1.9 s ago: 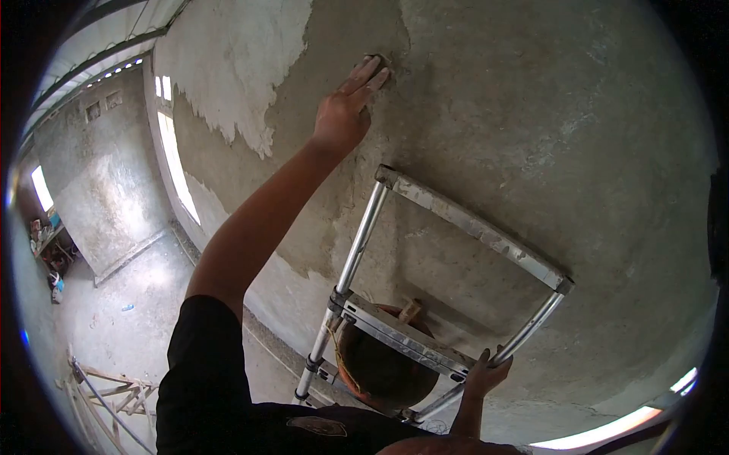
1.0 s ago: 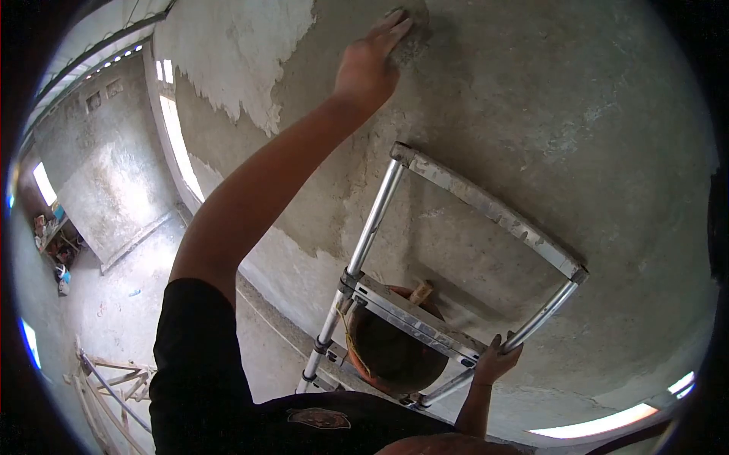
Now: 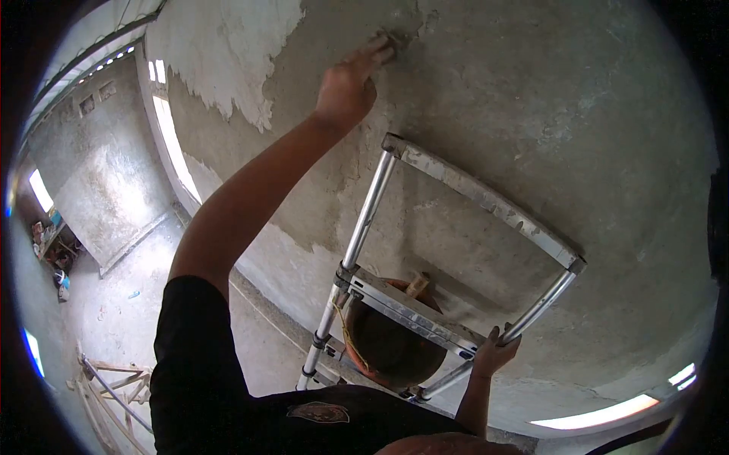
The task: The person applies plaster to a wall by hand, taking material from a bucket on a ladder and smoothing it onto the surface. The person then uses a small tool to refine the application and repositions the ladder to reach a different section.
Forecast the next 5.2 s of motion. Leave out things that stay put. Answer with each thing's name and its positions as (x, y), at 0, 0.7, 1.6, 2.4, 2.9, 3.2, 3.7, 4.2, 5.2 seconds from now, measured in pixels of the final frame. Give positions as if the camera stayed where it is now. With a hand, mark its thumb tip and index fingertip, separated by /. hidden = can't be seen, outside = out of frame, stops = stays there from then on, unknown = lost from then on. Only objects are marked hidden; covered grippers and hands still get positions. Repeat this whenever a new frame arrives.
small plaster-covered smoothing pad: (386, 47) (398, 16) (359, 68) (376, 44) (378, 44) (358, 71) (358, 80) (386, 56) (383, 28)
left hand: (367, 76)/(394, 48) (382, 59)/(406, 32) (343, 94)/(366, 66) (362, 75)/(378, 49) (360, 78)/(379, 50) (347, 95)/(367, 70) (339, 103)/(366, 78) (367, 89)/(392, 62) (367, 62)/(382, 29)

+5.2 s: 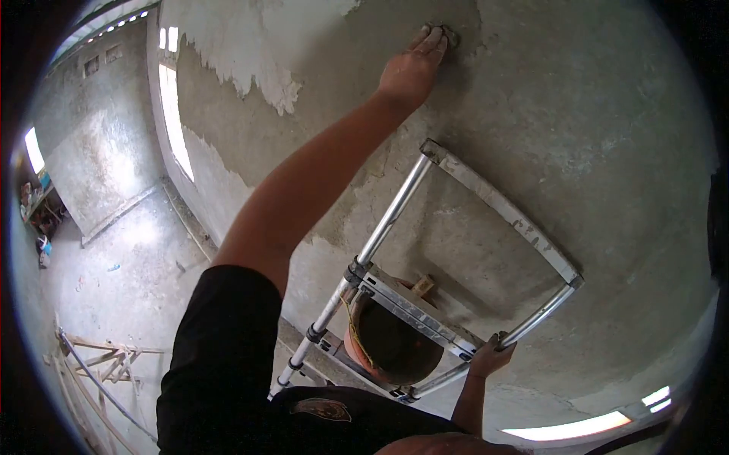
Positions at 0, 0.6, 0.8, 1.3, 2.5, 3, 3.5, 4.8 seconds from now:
small plaster-covered smoothing pad: (443, 38) (257, 284) (258, 288) (263, 297) (365, 219) (360, 215) (362, 218) (421, 350)
left hand: (420, 67)/(441, 39) (259, 296)/(262, 286) (223, 421)/(219, 417) (262, 294)/(263, 286) (363, 228)/(365, 212) (359, 227)/(357, 211) (358, 229)/(359, 212) (408, 344)/(421, 345)

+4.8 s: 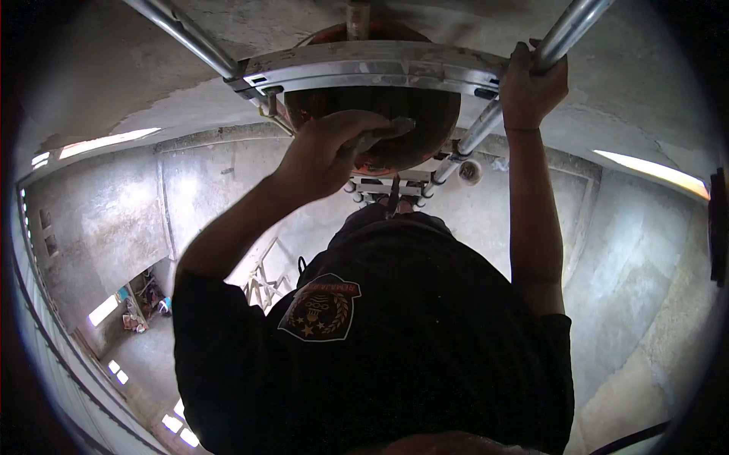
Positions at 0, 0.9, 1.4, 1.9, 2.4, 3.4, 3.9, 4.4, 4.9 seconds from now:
small plaster-covered smoothing pad: (387, 130) (386, 109) (385, 101) (340, 119) (189, 116) hidden hidden hidden hidden
left hand: (359, 132)/(383, 121) (389, 117)/(398, 115) (385, 116)/(397, 111) (311, 123)/(344, 99) (178, 135)/(175, 97) unknown

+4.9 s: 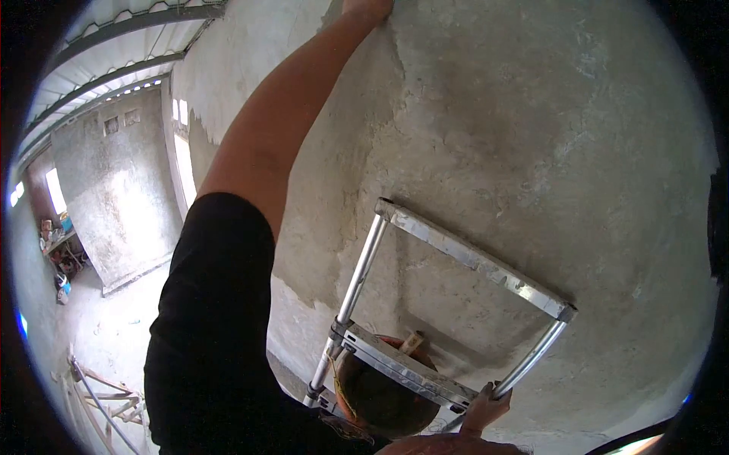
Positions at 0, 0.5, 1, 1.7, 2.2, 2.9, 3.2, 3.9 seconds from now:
small plaster-covered smoothing pad: (363, 4) (359, 11) (354, 19) (357, 19) (360, 20) (353, 1) (349, 7) (341, 19)
left hand: outside (337, 6)/outside (346, 39)/(351, 21) outside (349, 37)/(363, 11) (348, 15)/outside (355, 6)/outside (334, 34)/(336, 25)

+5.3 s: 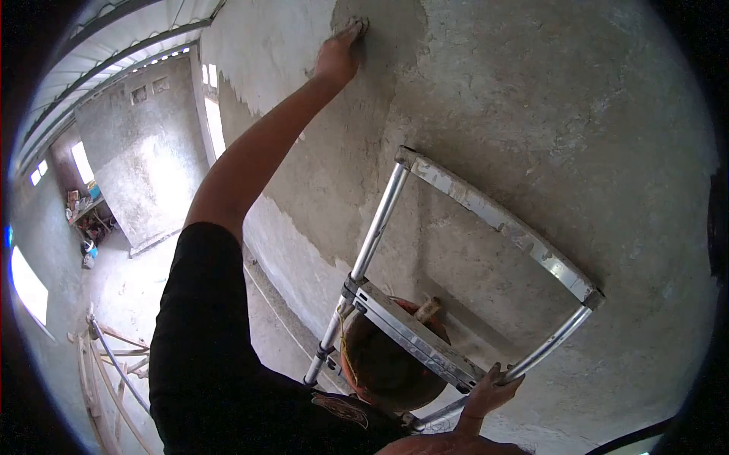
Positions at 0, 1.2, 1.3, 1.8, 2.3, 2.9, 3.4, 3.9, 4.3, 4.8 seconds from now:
small plaster-covered smoothing pad: (359, 27) (357, 19) (357, 39) (365, 44) (361, 51) (358, 107) (350, 97) (352, 192) (358, 256) (366, 249)
left hand: (351, 48)/(360, 24) (353, 37)/(359, 15) (352, 62)/(357, 37) (358, 60)/(362, 38) (353, 73)/(358, 49) (348, 132)/(360, 107) (347, 126)/(355, 99) (341, 211)/(352, 192) (356, 261)/(363, 249) (363, 257)/(373, 244)

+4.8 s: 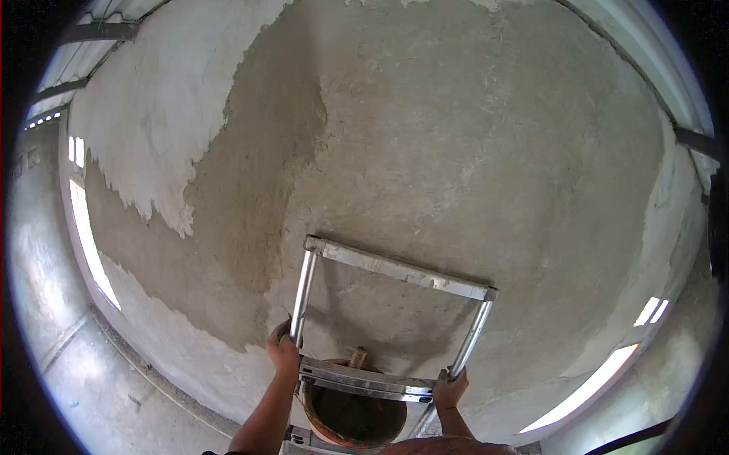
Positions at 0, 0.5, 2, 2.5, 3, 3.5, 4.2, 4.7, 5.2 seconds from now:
small plaster-covered smoothing pad: (286, 329) (287, 329) (280, 331) (279, 331) (283, 334) (280, 333) (284, 336) (283, 337) (296, 342)

